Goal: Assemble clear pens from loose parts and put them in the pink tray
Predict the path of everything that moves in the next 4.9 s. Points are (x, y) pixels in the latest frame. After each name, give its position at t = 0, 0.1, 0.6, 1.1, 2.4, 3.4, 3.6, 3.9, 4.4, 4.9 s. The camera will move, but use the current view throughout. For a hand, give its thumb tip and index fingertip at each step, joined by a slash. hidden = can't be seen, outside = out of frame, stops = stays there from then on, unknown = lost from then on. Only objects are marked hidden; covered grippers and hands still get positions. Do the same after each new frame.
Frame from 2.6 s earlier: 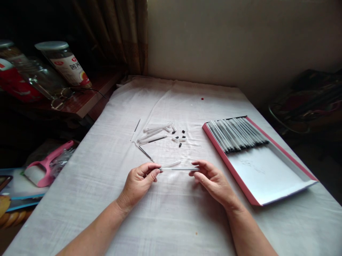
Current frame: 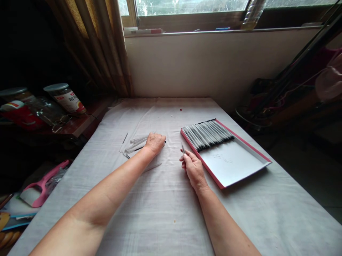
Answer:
clear pen with black tip: (183, 151) (183, 152) (168, 162) (167, 167) (216, 135) hidden hidden hidden hidden hidden
clear pen barrel: (152, 168) (152, 168) (152, 168) (152, 168) (152, 168) (152, 168) (152, 168) (152, 168) (152, 168) (145, 168)
thin black ink refill: (124, 141) (124, 141) (124, 141) (124, 141) (124, 141) (124, 141) (124, 141) (124, 141) (124, 140) (134, 151)
small clear end cap: hidden hidden (154, 153) (156, 162) hidden hidden hidden hidden hidden hidden
left hand: (164, 143)/(164, 143) (163, 142)/(164, 142) (154, 152)/(153, 151) (159, 163)/(158, 161) (145, 161)/(144, 159) (147, 163)/(148, 162) (147, 163)/(148, 162) (138, 159)/(140, 158) (122, 145)/(121, 145) (129, 154)/(131, 154)
right hand: (183, 153)/(181, 151) (183, 153)/(181, 151) (170, 165)/(166, 161) (167, 170)/(163, 167) (203, 136)/(204, 134) (226, 130)/(225, 129) (219, 131)/(220, 129) (219, 130)/(220, 128) (176, 150)/(172, 146) (156, 167)/(153, 163)

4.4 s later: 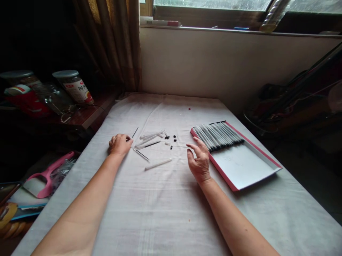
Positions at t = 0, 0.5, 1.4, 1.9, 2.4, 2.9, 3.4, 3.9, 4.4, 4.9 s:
clear pen barrel: (158, 164) (157, 165) (178, 158) (177, 159) (177, 160) (176, 162) (172, 165) (191, 148) (187, 150) (177, 161)
thin black ink refill: (133, 135) (145, 147) (152, 159) (151, 159) (152, 159) (158, 161) hidden hidden hidden hidden
small black pen tip: (171, 147) (171, 147) (171, 147) (171, 147) (171, 147) (171, 147) (171, 147) (171, 147) (170, 145) (163, 155)
left hand: (131, 141)/(130, 140) (140, 150)/(141, 150) (139, 162)/(141, 159) (139, 162)/(141, 159) (142, 161)/(144, 159) (147, 161)/(150, 160) (168, 149)/(169, 142) (173, 148)/(171, 147) (172, 146)/(171, 145) (167, 156)/(163, 153)
right hand: (190, 150)/(186, 145) (168, 165)/(165, 161) (188, 162)/(186, 160) (188, 163)/(185, 161) (187, 164)/(184, 161) (187, 164)/(184, 163) (180, 167)/(175, 164) (200, 154)/(196, 152) (197, 156)/(195, 154) (185, 166)/(181, 162)

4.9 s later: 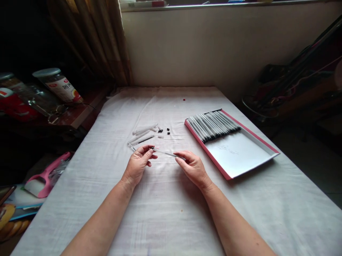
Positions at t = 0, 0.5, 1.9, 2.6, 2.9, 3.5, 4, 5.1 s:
small black pen tip: (153, 149) (146, 151) stops
left hand: (156, 150)/(153, 147) (148, 151)/(146, 146) (150, 153)/(149, 151) (151, 154)/(149, 152) (150, 154)/(149, 152) (149, 154)/(148, 152) stops

